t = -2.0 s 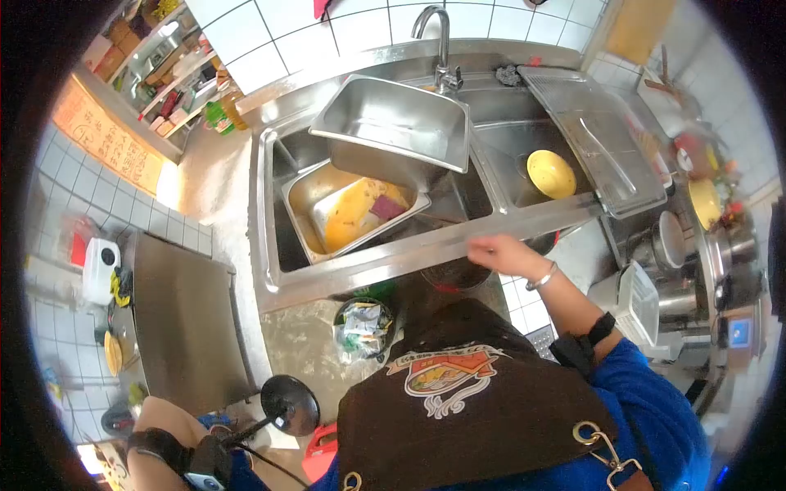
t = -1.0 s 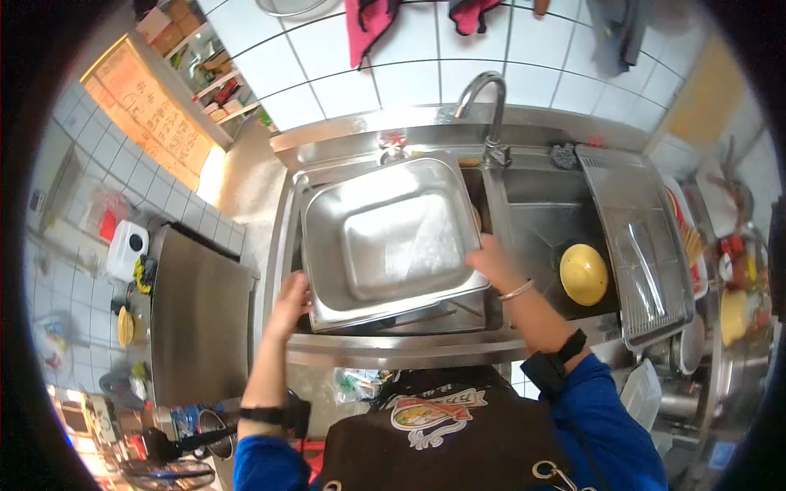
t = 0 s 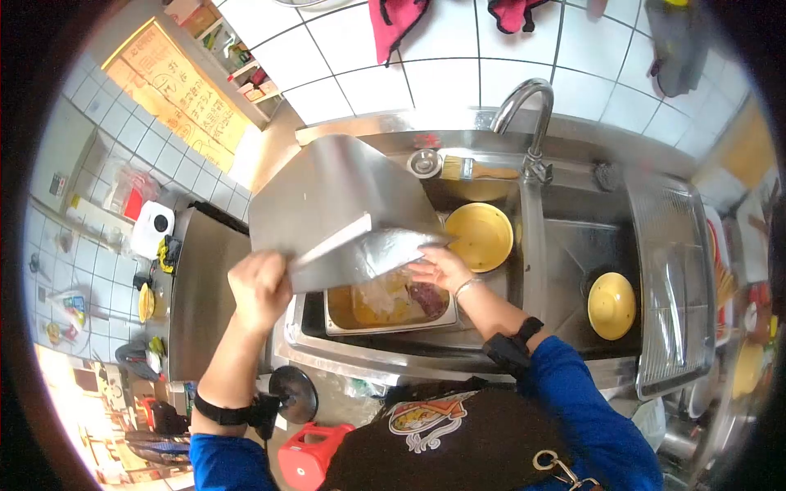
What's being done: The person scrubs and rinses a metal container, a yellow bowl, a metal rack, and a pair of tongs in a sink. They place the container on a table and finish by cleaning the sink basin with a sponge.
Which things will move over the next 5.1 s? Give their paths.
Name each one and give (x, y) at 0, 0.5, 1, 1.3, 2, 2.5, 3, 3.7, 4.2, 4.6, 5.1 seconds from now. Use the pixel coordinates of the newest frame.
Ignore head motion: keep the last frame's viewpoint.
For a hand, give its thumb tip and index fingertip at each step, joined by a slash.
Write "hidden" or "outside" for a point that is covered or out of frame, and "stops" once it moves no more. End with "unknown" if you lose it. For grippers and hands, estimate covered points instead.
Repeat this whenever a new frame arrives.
clean deep steel pan: (344, 211) (371, 194) (387, 200) (437, 202) (477, 208) (469, 225) (426, 219) (431, 177) (442, 192) (414, 238) (434, 244)
left hand: (276, 270)/(276, 269) (259, 290)/(264, 270) (361, 222)/(354, 209) (462, 181)/(450, 164) (507, 176)/(503, 162) (480, 181)/(480, 178) (370, 186)/(384, 180) (465, 151)/(461, 137) (486, 174)/(488, 153) (370, 245)/(402, 234) (349, 263)/(370, 261)
right hand: (424, 253)/(419, 253) (469, 233)/(466, 232) (558, 195)/(559, 187) (543, 166)/(544, 169) (541, 205)/(530, 180) (521, 158)/(503, 144) (528, 198)/(505, 205) (527, 155)/(511, 142) (528, 198)/(509, 201) (522, 208)/(497, 210) (539, 231)/(525, 230)

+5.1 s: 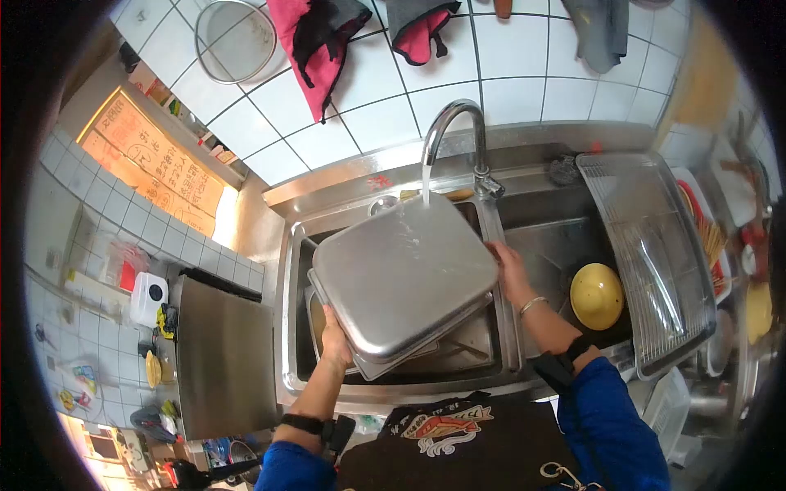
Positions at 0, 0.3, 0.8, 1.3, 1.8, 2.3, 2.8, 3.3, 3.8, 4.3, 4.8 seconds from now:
clean deep steel pan: (405, 277) (386, 290) (439, 266) (480, 267) (511, 262) (491, 243) (449, 252) (373, 260) (337, 281) (386, 292) (423, 275)
left hand: (325, 310)/(346, 304) (321, 325)/(344, 317) (365, 296)/(383, 289) (399, 260)/(417, 256) (423, 272)/(429, 274) (419, 250)/(427, 251) (377, 280)/(384, 275) (312, 300)/(324, 291) (271, 307)/(286, 297) (291, 290)/(302, 278) (345, 298)/(345, 281)
right hand: (495, 245)/(482, 247) (468, 257)/(459, 259) (522, 249)/(512, 258) unknown

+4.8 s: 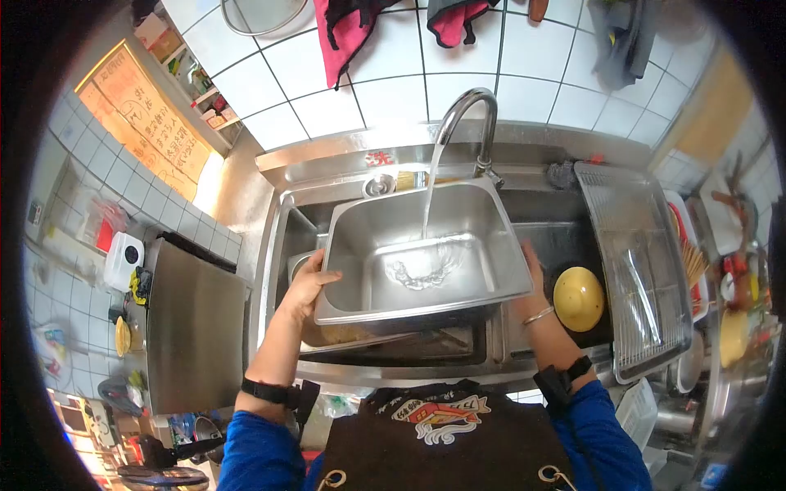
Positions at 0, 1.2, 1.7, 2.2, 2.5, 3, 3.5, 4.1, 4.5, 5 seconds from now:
clean deep steel pan: (421, 255) (502, 240) (468, 240) (408, 223) (362, 216) (369, 217) (366, 225) (435, 266) (452, 261) (378, 224)
left hand: (338, 271)/(338, 254) (429, 225)/(423, 223) (401, 230)/(390, 230) (335, 242)/(334, 233) (318, 250)/(316, 244) (326, 255)/(327, 251) (313, 257)/(311, 242) (330, 228)/(344, 232) (349, 229)/(366, 234) (317, 219)/(321, 202)
right hand: (521, 247)/(504, 238) (553, 284)/(567, 228) (520, 290)/(531, 233) (500, 255)/(499, 234) (432, 245)/(432, 230) (390, 261)/(391, 252) (436, 243)/(426, 225) (533, 241)/(533, 242) (554, 219)/(545, 223) (438, 267)/(437, 268)

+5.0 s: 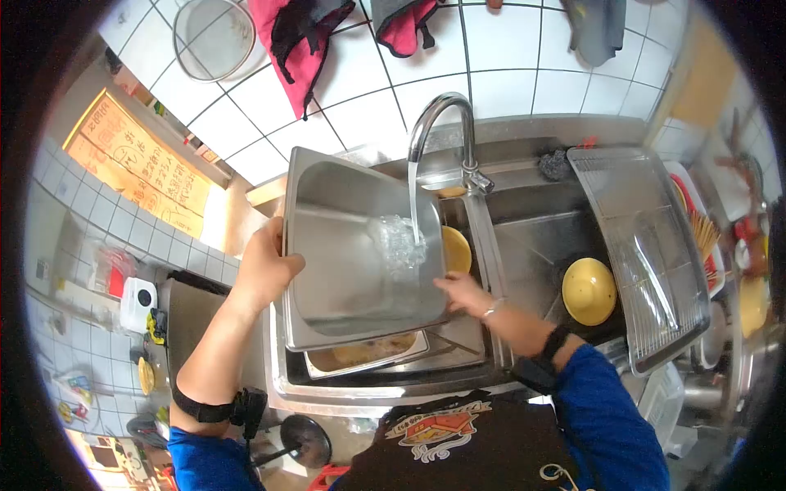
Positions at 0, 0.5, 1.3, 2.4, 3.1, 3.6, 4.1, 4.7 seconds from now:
clean deep steel pan: (364, 252) (335, 232) (338, 227) (331, 327) outside outside (677, 485) (701, 452)
left hand: (295, 262)/(298, 244) (264, 274)/(264, 267) (277, 286)/(275, 290) (300, 435)/(293, 431) unknown
right hand: (433, 282)/(435, 282) (449, 223)/(449, 222) (488, 182)/(495, 184) (399, 240)/(391, 240) unknown

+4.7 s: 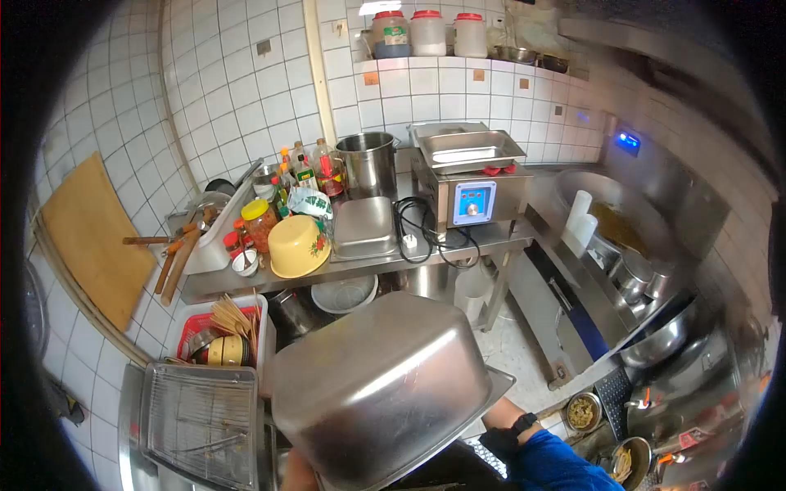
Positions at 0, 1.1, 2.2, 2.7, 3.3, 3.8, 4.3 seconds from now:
clean deep steel pan: (381, 390) (361, 206) (360, 221) (360, 221) hidden hidden hidden
left hand: (292, 408)/(311, 398) (340, 236)/(342, 236) (374, 469)/(359, 471) outside unknown
right hand: (465, 356)/(457, 353) (476, 324)/(472, 332) (405, 263)/(400, 255) outside unknown

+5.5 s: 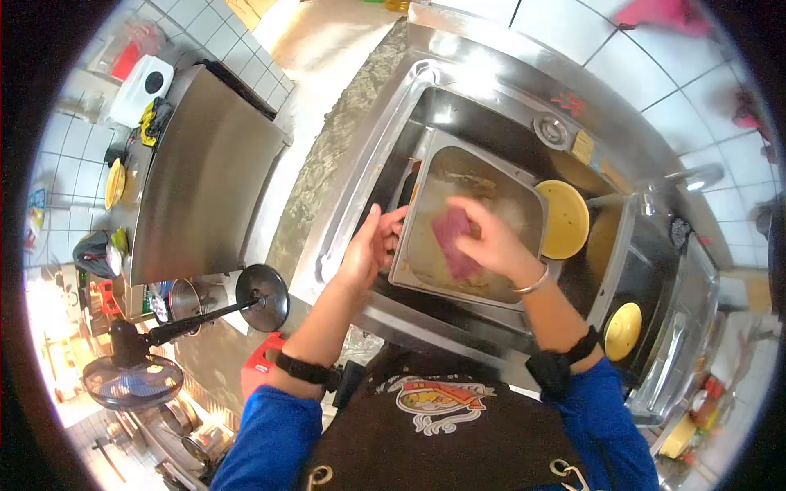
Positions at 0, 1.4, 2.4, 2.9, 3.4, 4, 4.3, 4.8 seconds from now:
greasy deep steel pan: (470, 223) (481, 235) (467, 237) (471, 228) (471, 231) (475, 225) (487, 227) (484, 228)
maroon scouring sponge: (456, 241) (407, 268) (410, 240) (411, 175) (417, 167) (476, 244) (470, 211) (448, 199)
left hand: (373, 207)/(409, 213) (364, 211)/(399, 214) (359, 233)/(410, 240) (401, 254)/(411, 237) (409, 257)/(404, 240) (413, 257)/(413, 247) (433, 256)/(429, 245) (435, 257)/(430, 246)
right hand: (459, 244)/(448, 213) (410, 288)/(404, 262) (405, 243)/(407, 218) (407, 175)/(410, 162) (415, 165)/(421, 152) (477, 249)/(478, 239) (468, 215)/(476, 184) (444, 208)/(450, 184)

